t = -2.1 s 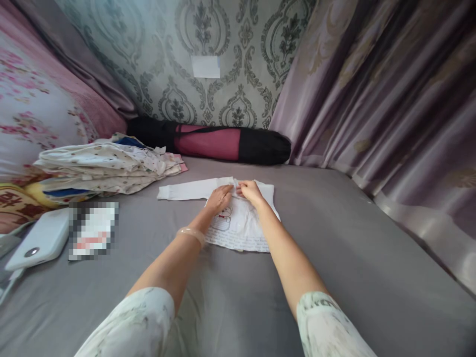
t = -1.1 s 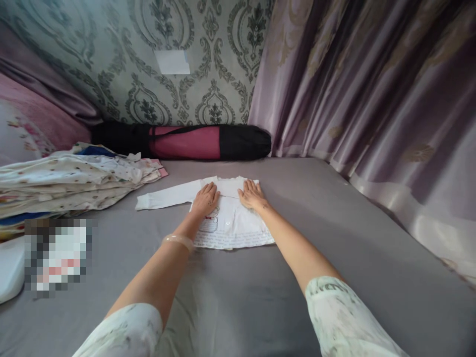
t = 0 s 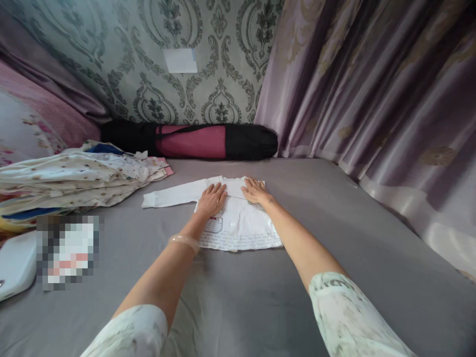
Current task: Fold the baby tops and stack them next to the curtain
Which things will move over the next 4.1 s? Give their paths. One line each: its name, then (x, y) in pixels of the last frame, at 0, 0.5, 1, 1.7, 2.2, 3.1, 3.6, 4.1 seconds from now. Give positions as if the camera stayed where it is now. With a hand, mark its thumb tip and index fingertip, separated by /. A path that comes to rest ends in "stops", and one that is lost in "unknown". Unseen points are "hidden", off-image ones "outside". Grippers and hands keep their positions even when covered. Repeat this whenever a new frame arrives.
left hand: (225, 194)/(225, 186) (225, 194)/(224, 185) (211, 195)/(215, 186) (166, 194)/(168, 187) (152, 197)/(147, 202) (158, 166)/(157, 163) (200, 166)/(198, 168) (231, 176)/(228, 179)
right hand: (242, 187)/(245, 179) (238, 185)/(244, 178) (217, 185)/(218, 177) (213, 185)/(215, 179) (198, 190)/(204, 181) (197, 191)/(200, 182) (228, 178)/(221, 178) (240, 176)/(228, 181)

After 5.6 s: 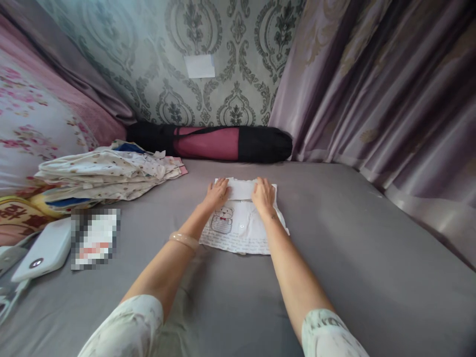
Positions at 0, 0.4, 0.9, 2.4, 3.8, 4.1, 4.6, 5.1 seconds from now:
left hand: (228, 188)/(229, 181) (235, 193)/(236, 184) (235, 191)/(228, 184) (238, 188)/(236, 181) (231, 205)/(229, 192) (236, 225)/(236, 211) (237, 244)/(236, 224) (237, 281)/(240, 256)
right hand: (257, 185)/(256, 180) (238, 193)/(238, 186) (250, 191)/(253, 184) (249, 189)/(250, 181) (255, 206)/(254, 193) (248, 222)/(246, 208) (242, 248)/(242, 226) (240, 295)/(233, 266)

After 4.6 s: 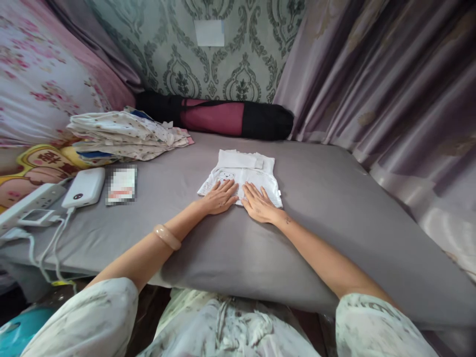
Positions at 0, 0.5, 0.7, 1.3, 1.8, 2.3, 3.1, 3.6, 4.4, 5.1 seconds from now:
white baby top with bear print: (243, 178) (243, 178) (243, 178) (243, 179) (244, 179) (244, 177) (247, 164) stops
left hand: (238, 198)/(238, 185) (238, 218)/(240, 205) (216, 190)/(215, 184) (210, 183)/(205, 185) (208, 190)/(213, 184) (214, 185)/(213, 184) (223, 150)/(227, 148) (222, 151)/(223, 153) (221, 155)/(224, 154) (240, 157)/(244, 152)
right hand: (242, 200)/(243, 187) (239, 225)/(234, 211) (269, 199)/(261, 194) (278, 198)/(278, 201) (282, 200)/(273, 199) (272, 196)/(273, 196) (271, 159)/(268, 156) (272, 157)/(272, 159) (275, 159)/(273, 157) (263, 160)/(256, 158)

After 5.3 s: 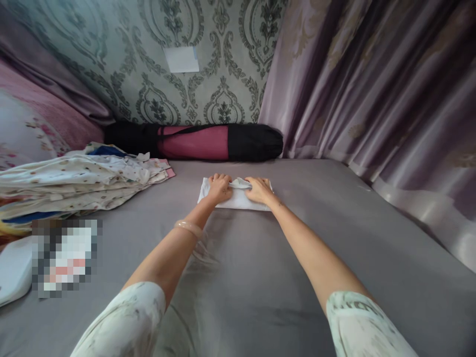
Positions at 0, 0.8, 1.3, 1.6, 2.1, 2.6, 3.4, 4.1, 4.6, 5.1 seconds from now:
left hand: (228, 188)/(233, 184) (228, 183)/(235, 181) (232, 184)/(232, 184) (236, 196)/(238, 193) (226, 188)/(223, 181) (220, 188)/(215, 183) (232, 192)/(230, 183) (227, 190)/(225, 182) (226, 189)/(224, 183) (218, 190)/(213, 183)
right hand: (249, 188)/(243, 180) (247, 182)/(242, 180) (255, 182)/(251, 180) (249, 196)/(242, 195) (262, 184)/(260, 179) (260, 191)/(265, 183) (235, 193)/(233, 183) (239, 191)/(240, 182) (240, 190)/(241, 182) (252, 191)/(256, 183)

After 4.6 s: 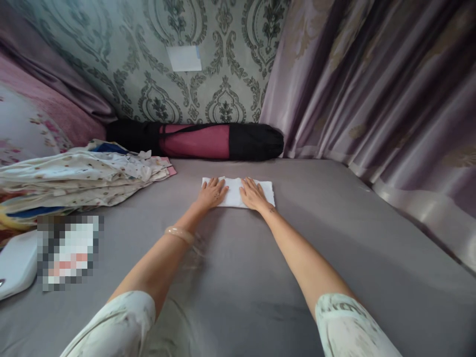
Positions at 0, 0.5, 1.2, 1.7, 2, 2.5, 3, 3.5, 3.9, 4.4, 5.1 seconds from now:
left hand: (227, 187)/(224, 181) (218, 188)/(214, 181) (212, 193)/(210, 185) (212, 193)/(211, 185) (212, 193)/(211, 186) (213, 193)/(212, 187) (211, 193)/(211, 187) (203, 191)/(205, 183) (191, 193)/(195, 181) (189, 193)/(193, 183) (211, 193)/(214, 186)
right hand: (241, 188)/(242, 181) (252, 189)/(257, 182) (250, 189)/(253, 182) (243, 186)/(246, 178) (235, 188)/(238, 181) (227, 186)/(231, 179) (223, 189)/(227, 181) (212, 189)/(217, 180) (213, 187)/(216, 181) (200, 189)/(204, 180) (217, 189)/(218, 181)

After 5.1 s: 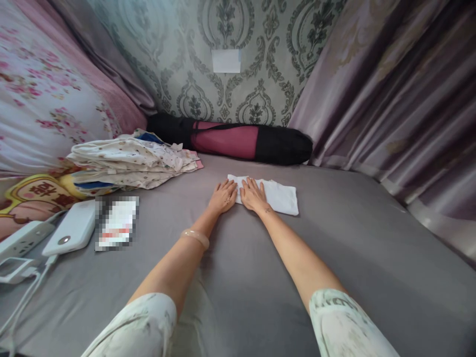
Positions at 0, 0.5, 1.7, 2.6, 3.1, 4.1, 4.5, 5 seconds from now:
white baby top with bear print: (260, 195) (260, 195) (260, 195) (260, 195) (259, 195) (261, 196) (257, 218) (255, 218)
right hand: (242, 188)/(243, 180) (250, 186)/(251, 179) (275, 193)/(277, 186) (283, 191)/(278, 185) (280, 190)/(281, 186) (303, 201)/(292, 198) (300, 236)/(286, 234) (307, 211)/(300, 210)

